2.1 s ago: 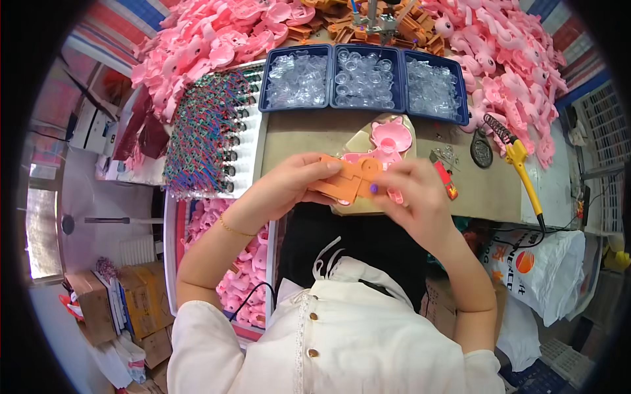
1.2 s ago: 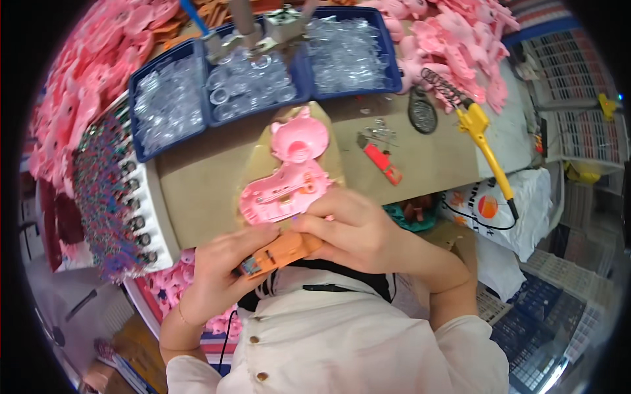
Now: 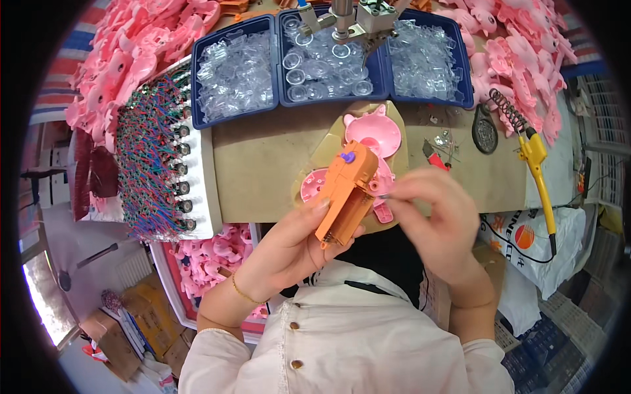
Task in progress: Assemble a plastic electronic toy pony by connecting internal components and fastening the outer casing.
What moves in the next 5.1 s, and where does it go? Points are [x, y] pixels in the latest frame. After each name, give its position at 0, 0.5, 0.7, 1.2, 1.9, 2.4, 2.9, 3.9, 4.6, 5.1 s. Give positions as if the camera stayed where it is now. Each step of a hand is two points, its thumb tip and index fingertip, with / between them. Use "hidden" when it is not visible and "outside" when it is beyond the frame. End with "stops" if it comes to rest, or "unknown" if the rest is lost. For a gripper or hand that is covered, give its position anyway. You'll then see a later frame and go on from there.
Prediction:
orange plastic gearbox module: [347, 195] [348, 197] [343, 199] [372, 193] [384, 170] [366, 174] stops
multicolored wire harness with speaker and LEDs: hidden hidden hidden hidden hidden [154, 144] [238, 195] [277, 178] [307, 193] [309, 194]
yellow soldering gun: [533, 154] [533, 154] [533, 154] [533, 154] [533, 154] [533, 154] [533, 154] [533, 154] [547, 193] [480, 229]
small metal battery contact: [381, 198] [361, 185] [351, 188] hidden hidden hidden hidden hidden hidden hidden
left hand: [316, 201]/[353, 192] [321, 205]/[357, 192] [314, 215]/[356, 198] [365, 230]/[359, 180] [161, 137]/[151, 140] [150, 140]/[150, 137] [220, 219]/[212, 193] [278, 184]/[278, 177] [334, 223]/[332, 217] [342, 221]/[339, 215]
right hand: [392, 201]/[392, 190] [369, 196]/[368, 184] [366, 209]/[359, 192] [399, 210]/[404, 181] [399, 168]/[404, 131] [416, 184]/[410, 165] [287, 193]/[289, 121] [463, 191]/[465, 172] [552, 203]/[560, 184] [476, 275]/[501, 219]

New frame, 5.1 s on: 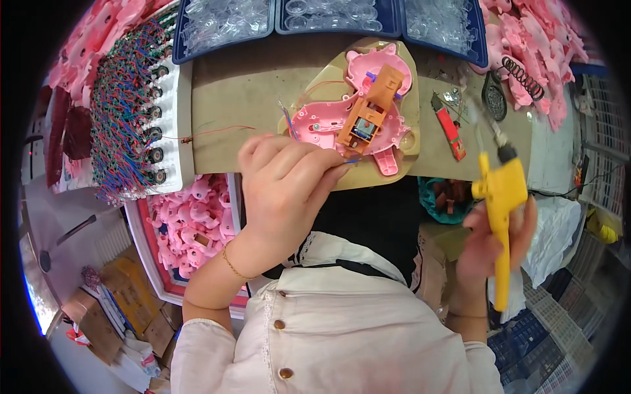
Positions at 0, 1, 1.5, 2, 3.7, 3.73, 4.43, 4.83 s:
multicolored wire harness with speaker and LEDs: [296, 133] [334, 143] [332, 134] [334, 133] [303, 124] stops
yellow soldering gun: [502, 187] [441, 111] [442, 105] [447, 102] [435, 233] [431, 231] [412, 230] [414, 226]
left hand: [335, 168]/[333, 159] [349, 159]/[348, 153] [354, 160]/[352, 152] [345, 159]/[345, 147] [339, 161]/[338, 156] stops
right hand: [497, 241]/[519, 183] [373, 161]/[400, 138] [368, 152]/[396, 135] [364, 156]/[399, 147] [424, 279]/[465, 243] [423, 276]/[460, 239] [423, 261]/[410, 218] [424, 260]/[428, 216]

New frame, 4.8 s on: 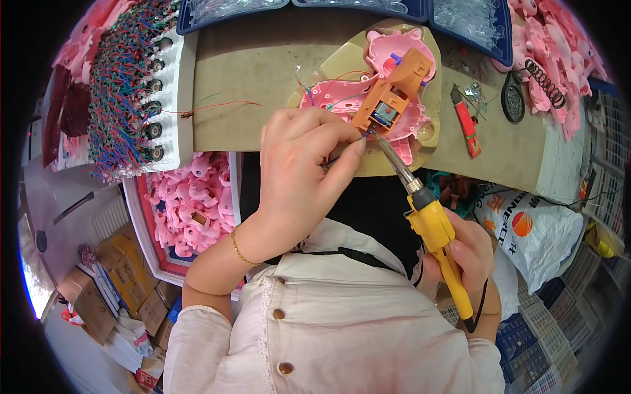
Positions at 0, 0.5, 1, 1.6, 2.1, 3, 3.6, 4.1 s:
multicolored wire harness with speaker and LEDs: [315, 103] [315, 102] [320, 114] [323, 105] [317, 92] [315, 95] [324, 124] [323, 94]
yellow soldering gun: [431, 225] [446, 229] [469, 222] [468, 213] [466, 215] [444, 221] [478, 214] [487, 220]
left hand: [354, 146]/[351, 143] [355, 146]/[349, 144] [352, 147]/[351, 136] [328, 120]/[328, 120] [355, 135]/[354, 127] [353, 138]/[354, 129] [324, 89]/[316, 80] [358, 139]/[358, 133]
right hand: [433, 259]/[443, 214] [432, 261]/[456, 221] [444, 273]/[493, 246] [448, 268]/[501, 226] [450, 275]/[501, 226] [441, 260]/[449, 209] [460, 282]/[508, 228] [476, 287]/[516, 232]

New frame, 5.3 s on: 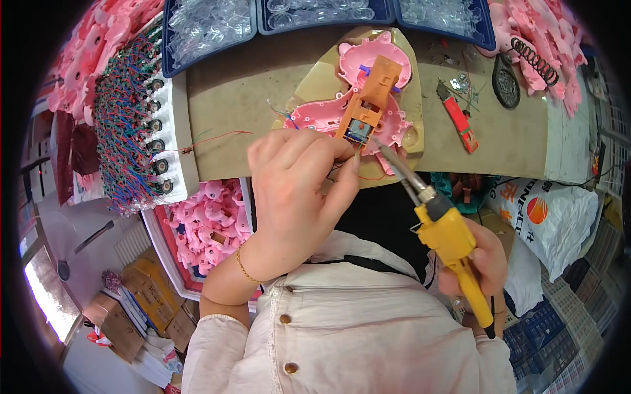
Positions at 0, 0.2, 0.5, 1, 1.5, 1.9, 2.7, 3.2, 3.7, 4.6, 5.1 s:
orange plastic gearbox module: [369, 105] [369, 105] [369, 105] [376, 91] [341, 123] [339, 111] [339, 111] [339, 111] [339, 111] [339, 111] [340, 131]
multicolored wire harness with speaker and LEDs: [298, 125] [297, 124] [303, 133] [303, 133] [303, 133] [323, 150] [324, 158] [325, 158] [325, 157] [304, 144] [298, 137]
yellow soldering gun: [446, 234] [459, 227] [492, 211] [530, 201] [514, 186] [475, 213] [451, 212] [450, 216] [449, 215] [570, 109] [563, 113]
left hand: [348, 161]/[345, 159] [348, 161]/[345, 160] [340, 178]/[357, 157] [371, 162]/[398, 143] [331, 129]/[328, 115] [354, 143]/[347, 141] [350, 145]/[345, 142] [353, 142]/[347, 139] [351, 143]/[344, 141] [309, 129]/[305, 119] [297, 162]/[291, 151]
right hand: [432, 278]/[444, 234] [442, 278]/[492, 240] [481, 271]/[517, 220] [522, 237]/[546, 209] [516, 237]/[530, 191] [468, 285]/[505, 221] [455, 260]/[464, 210] [437, 262]/[476, 232] [435, 258]/[472, 231] [570, 127]/[577, 116] [352, 93]/[346, 80]

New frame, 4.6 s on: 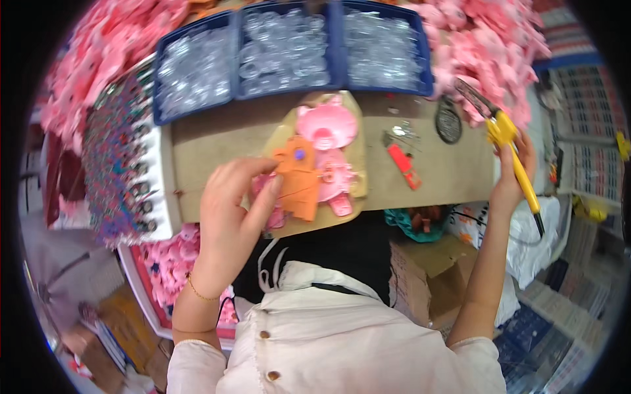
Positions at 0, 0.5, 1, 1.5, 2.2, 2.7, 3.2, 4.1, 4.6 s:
orange plastic gearbox module: [297, 178] [297, 186] [339, 177] [323, 197] [303, 223] stops
multicolored wire harness with speaker and LEDs: [268, 197] [264, 192] [266, 164] [259, 190] [262, 182] [262, 179] [264, 163] [288, 139] [275, 147]
left hand: [272, 185]/[268, 177] [263, 211]/[259, 203] [255, 191]/[251, 165] [264, 207]/[252, 185] [264, 217]/[261, 190] [261, 228]/[264, 192] [257, 213]/[255, 196] [293, 146]/[293, 137] [276, 129]/[285, 131]
right hand: [507, 148]/[516, 136] [304, 155]/[299, 144] [369, 171]/[372, 163] [285, 202]/[278, 190] [287, 197]/[285, 194] [275, 190]/[260, 168] [300, 160]/[295, 135] [297, 120]/[291, 109] [318, 138]/[316, 123]

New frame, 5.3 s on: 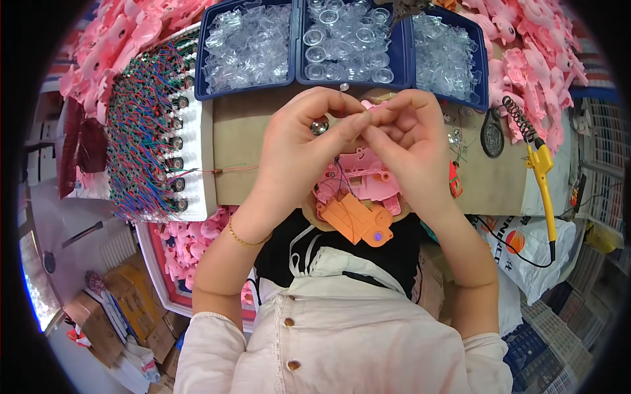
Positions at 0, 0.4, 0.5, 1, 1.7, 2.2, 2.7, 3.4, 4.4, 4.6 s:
orange plastic gearbox module: [358, 220] [358, 220] [358, 220] [358, 220] [358, 220] [358, 220] [363, 200] [355, 183] [375, 172] [376, 170]
multicolored wire harness with speaker and LEDs: [341, 158] [347, 155] [347, 156] [341, 154] [365, 145] [353, 146] [341, 132] [329, 143] stops
left hand: [361, 124]/[359, 107] [311, 101]/[321, 104] [331, 116]/[336, 103] [349, 166]/[352, 148] [354, 151]/[352, 142] [358, 149]/[356, 138] [346, 129]/[347, 120] [314, 210]/[321, 190] [354, 200]/[365, 167] [354, 197]/[364, 165]
right hand: [368, 126]/[377, 118] [396, 211]/[391, 200] [403, 203]/[399, 190] [376, 178]/[379, 172] [369, 172]/[366, 164] [367, 181]/[367, 165] [383, 222]/[375, 176] [380, 204]/[361, 158] [386, 183]/[395, 175] [385, 180]/[397, 180]

